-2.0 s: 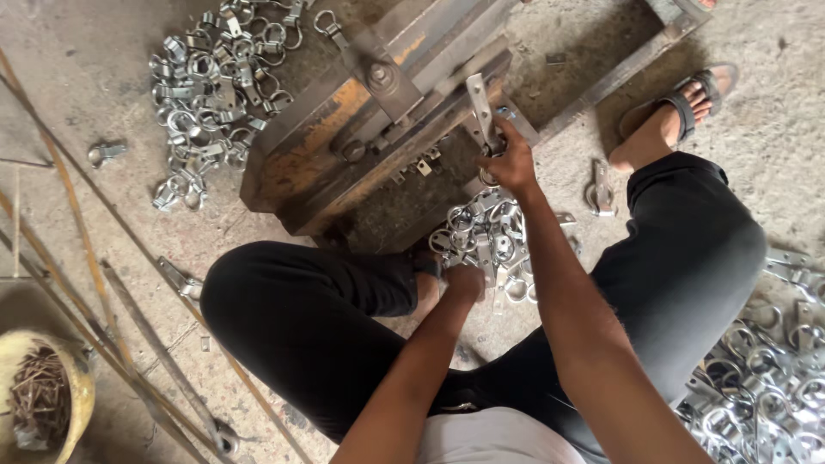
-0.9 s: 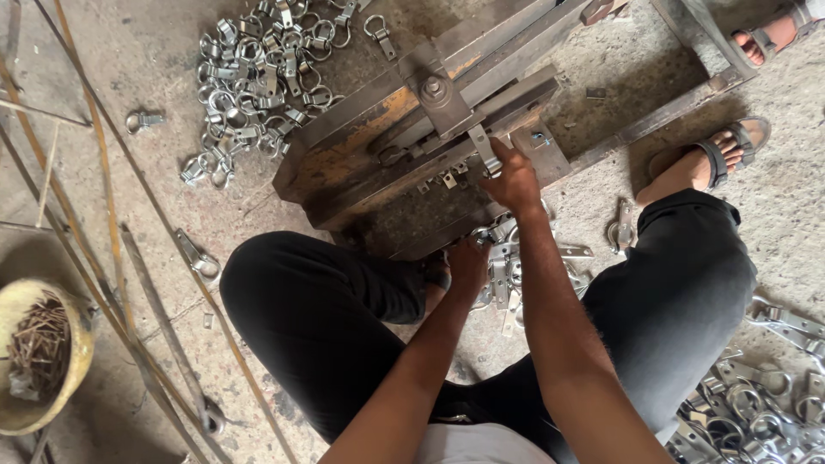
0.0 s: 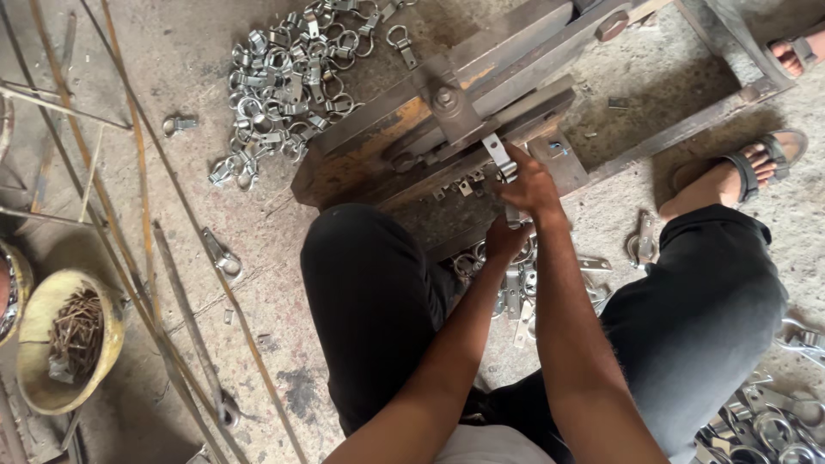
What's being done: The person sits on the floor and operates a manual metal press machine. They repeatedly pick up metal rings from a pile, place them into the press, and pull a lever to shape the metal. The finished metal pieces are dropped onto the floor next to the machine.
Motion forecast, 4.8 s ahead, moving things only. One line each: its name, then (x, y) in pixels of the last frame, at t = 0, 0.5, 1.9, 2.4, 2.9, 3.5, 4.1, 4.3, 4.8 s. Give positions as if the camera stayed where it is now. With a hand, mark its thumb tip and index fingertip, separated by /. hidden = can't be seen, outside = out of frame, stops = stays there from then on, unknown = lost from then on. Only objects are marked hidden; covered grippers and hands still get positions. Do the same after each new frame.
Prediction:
metal ring with flat strap: (501, 160) (520, 147) (505, 154) (512, 161) (608, 55) hidden hidden hidden hidden
metal ring with flat strap: (513, 219) (497, 208) (494, 195) (499, 189) (539, 181) (538, 142) (580, 179) (637, 170) (603, 249)
left hand: (543, 219)/(521, 216) (532, 200)/(514, 196) (522, 197)/(510, 194) (528, 202)/(512, 195) (555, 208)/(545, 192) (544, 183)/(514, 143) (314, 295)/(320, 278) (377, 377)/(390, 365) (423, 371)/(430, 362)
right hand: (489, 187)/(505, 145) (509, 180)/(531, 152) (490, 170)/(504, 139) (499, 172)/(507, 141) (634, 125)/(628, 109) (522, 160)/(535, 137) (564, 200)/(584, 169) (654, 221)/(662, 167) (634, 276)/(606, 243)

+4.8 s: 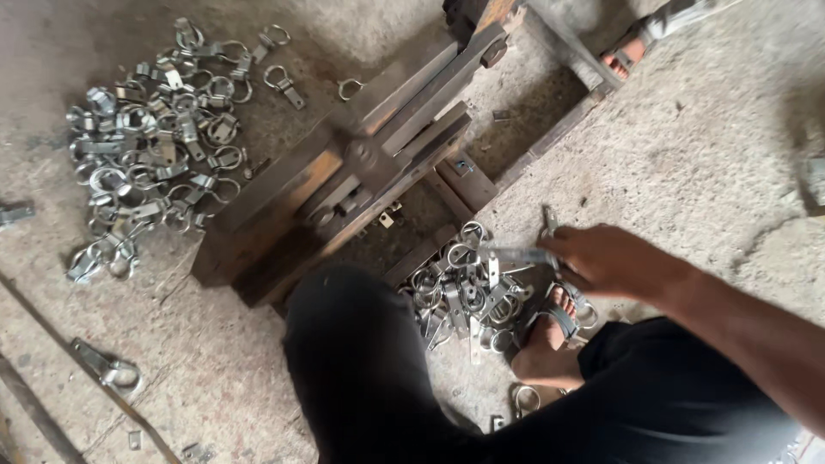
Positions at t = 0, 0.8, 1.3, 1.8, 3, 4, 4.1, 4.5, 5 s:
metal ring with flat strap: (531, 255) (509, 200) (421, 191) (431, 200) (428, 188) (413, 198) (412, 198) (413, 192) (422, 187)
left hand: (386, 416)/(390, 404) (327, 354)/(329, 344) (417, 243)/(414, 235) (463, 249)/(458, 232) (450, 252)/(447, 253) (322, 147)/(277, 125) (332, 177)/(314, 175) (429, 284)/(426, 282) (434, 289)/(431, 286)
right hand: (564, 275)/(532, 249) (499, 209)/(501, 186) (423, 213)/(417, 173) (436, 225)/(428, 180) (433, 207)/(430, 172) (408, 216)/(405, 173) (413, 218)/(409, 176) (416, 211)/(411, 173) (425, 211)/(423, 180)

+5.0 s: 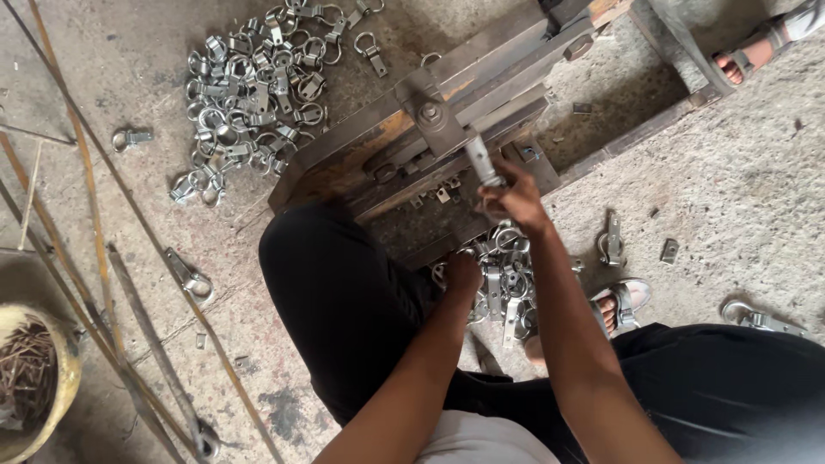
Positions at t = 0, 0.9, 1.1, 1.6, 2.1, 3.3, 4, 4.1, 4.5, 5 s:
metal ring with flat strap: (485, 168) (478, 161) (479, 159) (478, 159) (476, 157) (480, 159) (482, 161) (483, 160) (489, 165) (577, 206)
metal ring with flat strap: hidden hidden hidden hidden hidden (446, 170) (426, 172) (426, 173) (434, 174) (455, 181)
left hand: (476, 270)/(474, 267) (483, 303)/(477, 302) (499, 313)/(489, 309) (496, 317)/(484, 304) (495, 300)/(486, 260) (484, 217)/(445, 173) (474, 206)/(424, 169) (475, 206)/(427, 171) (481, 209)/(430, 173) (496, 213)/(448, 175)
right hand: (483, 192)/(487, 161) (468, 164)/(480, 139) (474, 170)/(482, 148) (472, 166)/(479, 144) (471, 165)/(477, 142) (464, 175)/(482, 143) (471, 174)/(486, 144) (473, 176)/(487, 146) (478, 185)/(488, 163) (602, 186)/(594, 197)

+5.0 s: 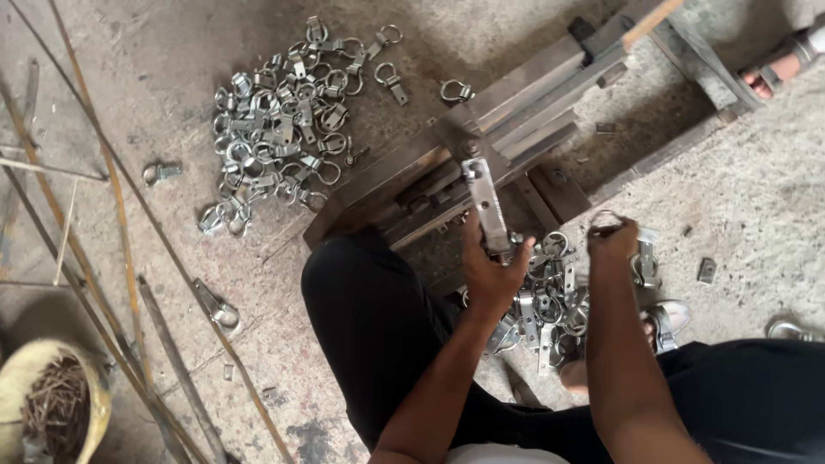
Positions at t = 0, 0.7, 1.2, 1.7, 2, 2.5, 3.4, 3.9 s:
metal ring with flat strap: (487, 210) (522, 210) (566, 181) (542, 176) (532, 180) (512, 196) (504, 195) (544, 164)
left hand: (531, 241)/(480, 204) (537, 255)/(510, 207) (537, 277)/(533, 249) (554, 337)/(551, 335) (519, 316)/(518, 301) (490, 305)/(489, 277) (508, 283)/(506, 285) (472, 284)/(471, 280)
right hand: (632, 206)/(624, 217) (519, 267)/(506, 217) (547, 215)/(562, 172) (536, 205)/(551, 161) (526, 209)/(535, 166) (504, 217)/(510, 173) (500, 224)/(504, 174) (538, 196)/(551, 170)

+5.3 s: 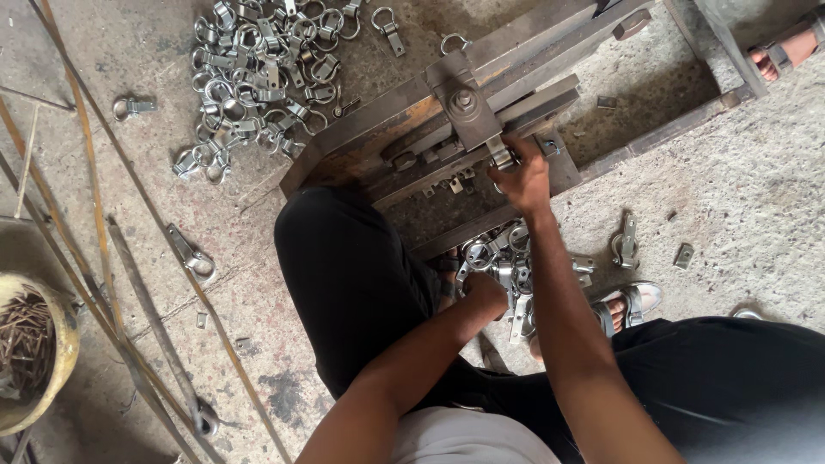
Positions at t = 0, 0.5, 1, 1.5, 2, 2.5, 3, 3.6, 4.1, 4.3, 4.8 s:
metal ring with flat strap: (500, 157) (499, 158) (502, 155) (505, 152) (504, 152) (524, 150) (445, 109) (344, 56) stops
metal ring with flat strap: hidden hidden hidden hidden hidden hidden (519, 165) (531, 151) (529, 149) (529, 149) (514, 163)
left hand: (496, 302)/(496, 294) (501, 300)/(504, 285) (501, 300)/(496, 292) (498, 296)/(496, 289) (496, 299)/(494, 290) (497, 290)/(497, 287) (531, 205)/(524, 184) (517, 235)/(519, 190) (512, 258)/(516, 242) (512, 260)/(515, 247) (517, 257)/(515, 252)
right hand: (489, 167)/(504, 136) (490, 170)/(504, 138) (485, 160)/(507, 127) (490, 162)/(511, 134) (489, 161)/(510, 135) (509, 165)/(530, 146) (598, 146)/(609, 113) (530, 191)/(536, 160) (517, 185)/(536, 150) (507, 186)/(536, 150) (498, 184)/(518, 164)

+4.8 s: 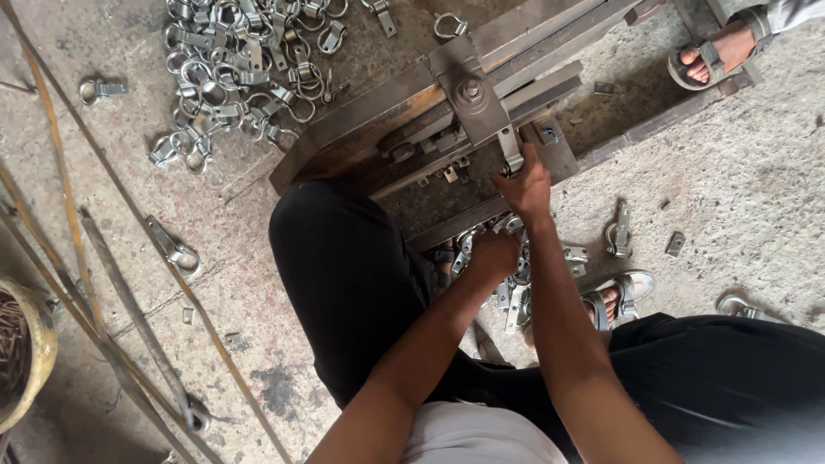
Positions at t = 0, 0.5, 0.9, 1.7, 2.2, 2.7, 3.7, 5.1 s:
metal ring with flat strap: (511, 152) (503, 157) (499, 148) (523, 131) (501, 140) (490, 147) (683, 148) hidden
metal ring with flat strap: hidden hidden hidden hidden hidden (466, 248) (518, 213) (525, 130)
left hand: (511, 246)/(509, 241) (514, 250)/(510, 249) (495, 251)/(493, 253) (492, 251)/(483, 228) (490, 272)/(476, 256) (519, 255)/(496, 245) (526, 241)/(507, 200) (496, 264)/(494, 258)
right hand: (493, 174)/(514, 153) (484, 180)/(508, 143) (487, 177)/(508, 135) (514, 164)/(535, 141) (489, 155)/(507, 128) (479, 165)/(498, 132) (678, 128)/(696, 127) (513, 174)/(536, 126)

